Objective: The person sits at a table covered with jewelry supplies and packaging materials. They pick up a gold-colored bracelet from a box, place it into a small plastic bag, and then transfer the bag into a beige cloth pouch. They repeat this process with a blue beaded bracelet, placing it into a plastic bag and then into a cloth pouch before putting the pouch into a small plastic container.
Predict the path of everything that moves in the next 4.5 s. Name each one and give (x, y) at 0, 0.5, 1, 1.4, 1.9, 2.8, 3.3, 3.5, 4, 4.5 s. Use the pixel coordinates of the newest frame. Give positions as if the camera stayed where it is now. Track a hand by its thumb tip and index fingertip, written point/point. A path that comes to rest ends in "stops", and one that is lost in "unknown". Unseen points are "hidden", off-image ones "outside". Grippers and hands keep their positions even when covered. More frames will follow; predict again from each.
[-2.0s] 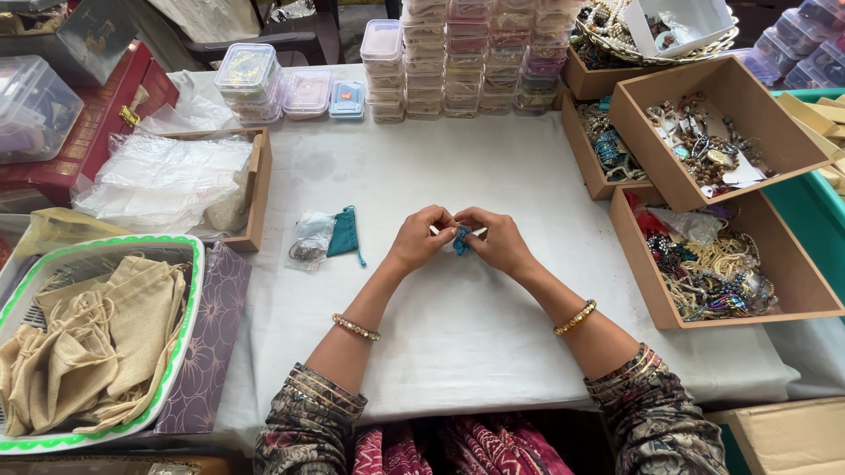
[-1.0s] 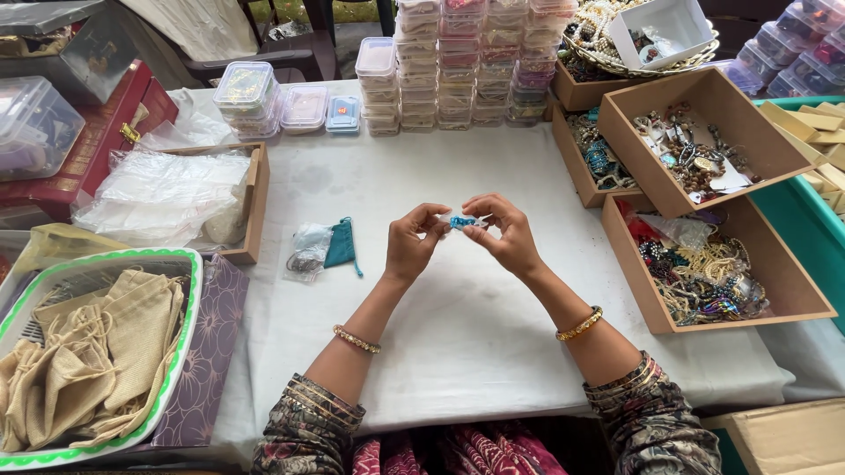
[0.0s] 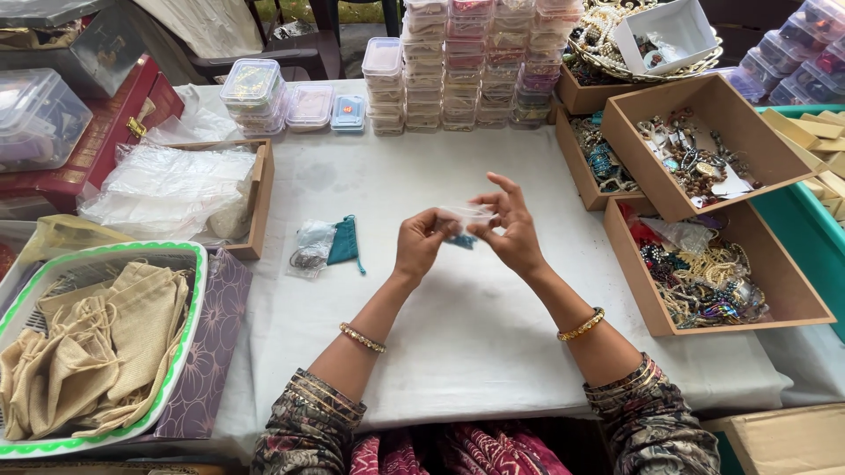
left hand: (456, 222)/(459, 223) (443, 214)/(448, 219) (444, 216)/(431, 203) (440, 223)/(448, 209) (450, 226)/(444, 226) (449, 233)/(439, 201) (446, 221)/(446, 222) (445, 217)/(443, 222) (444, 225)/(439, 225) (446, 221)/(440, 230)
right hand: (470, 218)/(486, 181) (471, 219)/(469, 219) (471, 219)/(482, 208) (465, 228)/(460, 214) (470, 229)/(461, 217) (461, 232)/(463, 208) (454, 241)/(455, 210) (449, 251)/(456, 204) (451, 246)/(457, 207) (446, 258)/(452, 211)

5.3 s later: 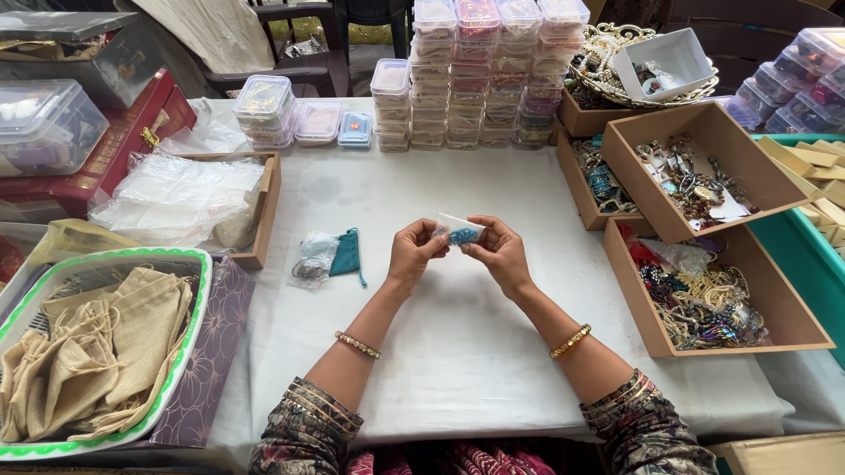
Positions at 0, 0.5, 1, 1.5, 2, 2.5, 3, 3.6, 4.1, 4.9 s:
blue beaded bracelet: (463, 236) (465, 237) (459, 246) (459, 253) (442, 247) (454, 245) (455, 243) (455, 250) (459, 250) (453, 260)
small clear plastic bag: (458, 230) (455, 235) (455, 242) (458, 247) (442, 243) (450, 241) (455, 239) (454, 243) (460, 249) (452, 257)
left hand: (446, 234)/(446, 231) (461, 249)/(452, 242) (460, 244)/(457, 225) (450, 232)/(452, 238) (426, 223)/(431, 231) (449, 227)/(442, 215) (446, 223)/(448, 231) (456, 233)/(456, 237) (452, 232)/(443, 198) (160, 307)/(155, 263)
right hand: (462, 245)/(466, 219) (475, 237)/(477, 222) (472, 241)/(472, 229) (469, 243)/(473, 224) (447, 260)/(453, 237) (465, 246)/(468, 221) (467, 236)/(466, 234) (461, 244)/(459, 224) (463, 248)/(463, 241) (460, 254)/(461, 250)

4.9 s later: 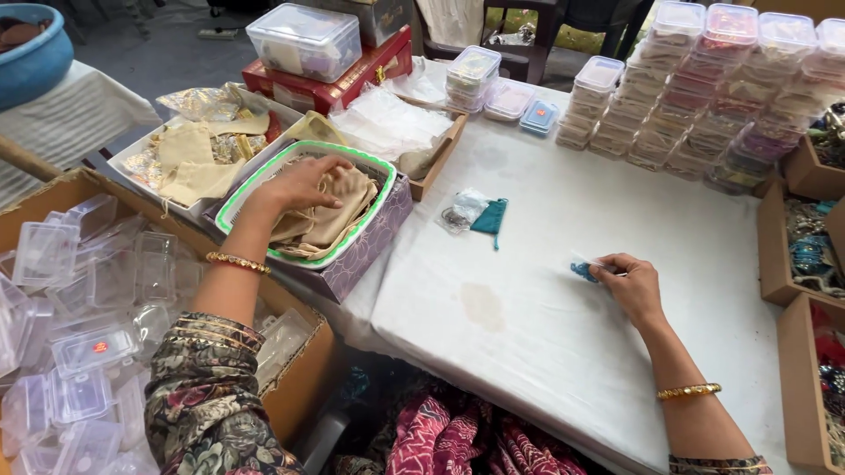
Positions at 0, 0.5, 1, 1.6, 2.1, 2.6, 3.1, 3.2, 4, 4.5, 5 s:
blue beaded bracelet: (582, 270) (583, 273) (586, 273) (584, 273) (587, 271) (618, 248) (639, 237) (628, 244) (625, 248) (623, 250) hidden
small clear plastic bag: (582, 268) (583, 269) (586, 270) (583, 269) (586, 268) (619, 245) (639, 229) (619, 241) (623, 244) (627, 245) (616, 255)
beige cloth drawstring pouch: hidden hidden hidden (267, 185) (323, 137) (585, 238) (591, 248) (589, 246) (594, 258) (593, 252) (575, 272)
left hand: (339, 208)/(347, 175) (391, 144)/(400, 132) (354, 153)/(366, 132) (251, 188)/(269, 155) (327, 149)/(309, 142) (551, 257)/(576, 247) (587, 243)/(581, 240) (589, 244)/(582, 242) (592, 244)/(586, 243) (596, 273)/(615, 227) (602, 259)/(629, 246)
right hand: (592, 267)/(594, 264) (590, 267)/(591, 265) (591, 269)/(591, 269) (590, 268)/(591, 266) (595, 269)/(596, 266) (627, 245)/(629, 237) (646, 236)/(649, 229) (629, 237)/(631, 230) (613, 253)/(600, 250) (623, 241)/(626, 237) (608, 257)/(618, 235)

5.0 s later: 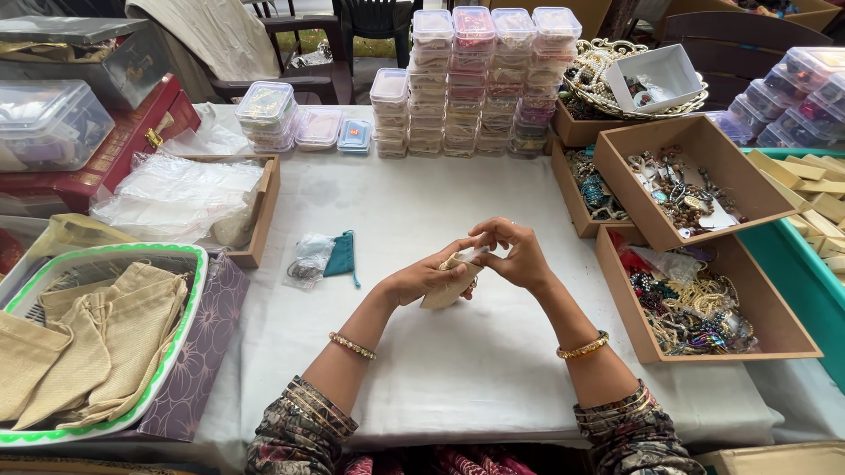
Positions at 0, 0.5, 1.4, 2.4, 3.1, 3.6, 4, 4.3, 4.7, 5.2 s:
beige cloth drawstring pouch: (449, 282) (442, 279) (447, 257) (451, 254) (461, 256) (457, 254) (461, 257) (459, 254) (460, 262) (457, 262)
left hand: (466, 266)/(482, 240) (448, 251)/(473, 233) (450, 243)/(450, 239) (447, 230)/(445, 233) (451, 256)/(447, 247) (450, 249)/(445, 236) (447, 254)/(460, 225) (446, 259)/(459, 228) (450, 269)/(471, 225) (447, 264)/(468, 225)
right hand: (470, 257)/(471, 235) (460, 260)/(454, 231) (459, 261)/(455, 224) (461, 247)/(475, 211) (469, 259)/(471, 248) (463, 279)/(464, 262) (475, 263)/(467, 260) (464, 256)/(466, 249) (461, 256)/(464, 252) (470, 258)/(461, 255)

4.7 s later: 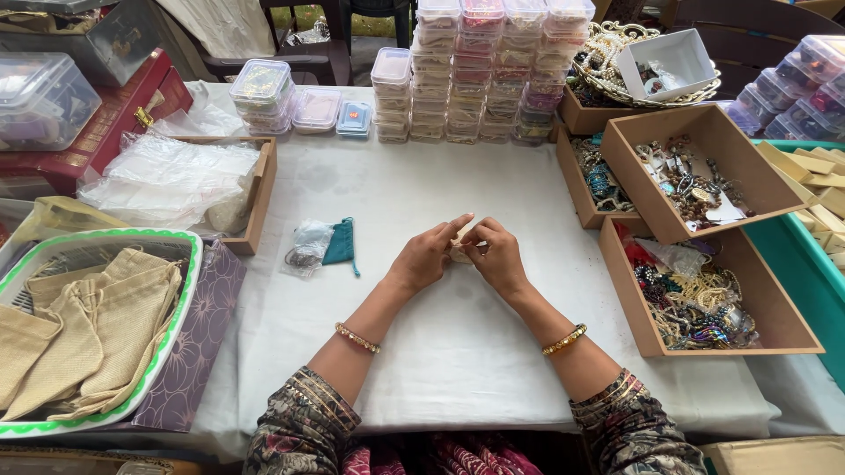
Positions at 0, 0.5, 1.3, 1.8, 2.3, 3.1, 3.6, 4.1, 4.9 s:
beige cloth drawstring pouch: (459, 251) (457, 250) (451, 237) (461, 233) (457, 234) (460, 247) (465, 254) (467, 253) (465, 246)
left hand: (450, 258)/(472, 213) (446, 253)/(469, 213) (452, 250)/(449, 194) (461, 250)/(450, 203) (459, 241)/(462, 222) (463, 233)/(456, 236) (461, 243)/(462, 240) (465, 240)/(459, 231) outside
right hand: (461, 245)/(464, 241) (470, 247)/(461, 244) (457, 258)/(454, 244) (482, 230)/(475, 218) (468, 239)/(465, 221) (466, 250)/(461, 240) (462, 258)/(456, 256) (463, 257)/(460, 249) (467, 248)/(470, 241)

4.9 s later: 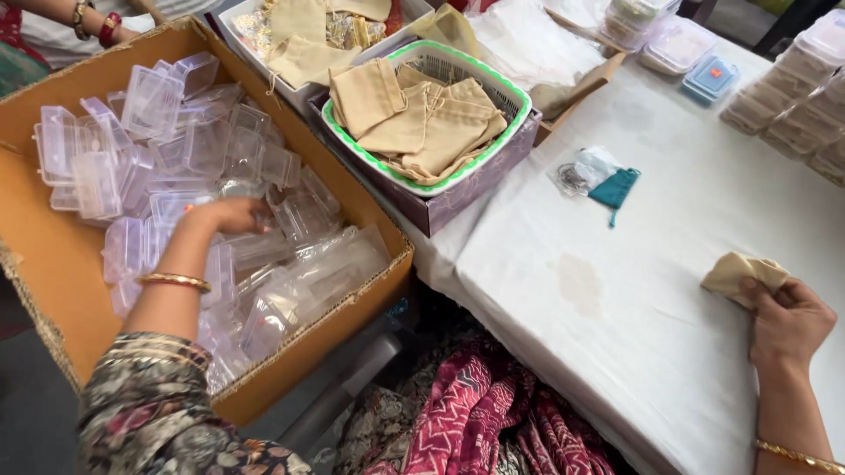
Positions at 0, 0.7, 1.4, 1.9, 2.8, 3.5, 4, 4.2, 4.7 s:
beige cloth drawstring pouch: (742, 277) (757, 288) (819, 287) (771, 280) (716, 294) (701, 296) stops
small clear plastic container with hinged lid: hidden (275, 157) (748, 258) (705, 259) (697, 266) (711, 286) stops
left hand: (270, 233)/(272, 215) (282, 175)/(268, 131) (748, 280)/(774, 225) (731, 253)/(751, 202) (718, 240)/(745, 189) (723, 224)/(767, 214) (716, 283)/(703, 277) (708, 277)/(681, 277) (685, 260)/(697, 258)
right hand: (744, 280)/(753, 276) (763, 288)/(771, 281) (818, 293)/(832, 293) (776, 290)/(786, 288) (732, 300)/(727, 294) (720, 296)/(720, 286) (724, 290)/(737, 283) (725, 293)/(734, 286) (712, 303)/(727, 301)

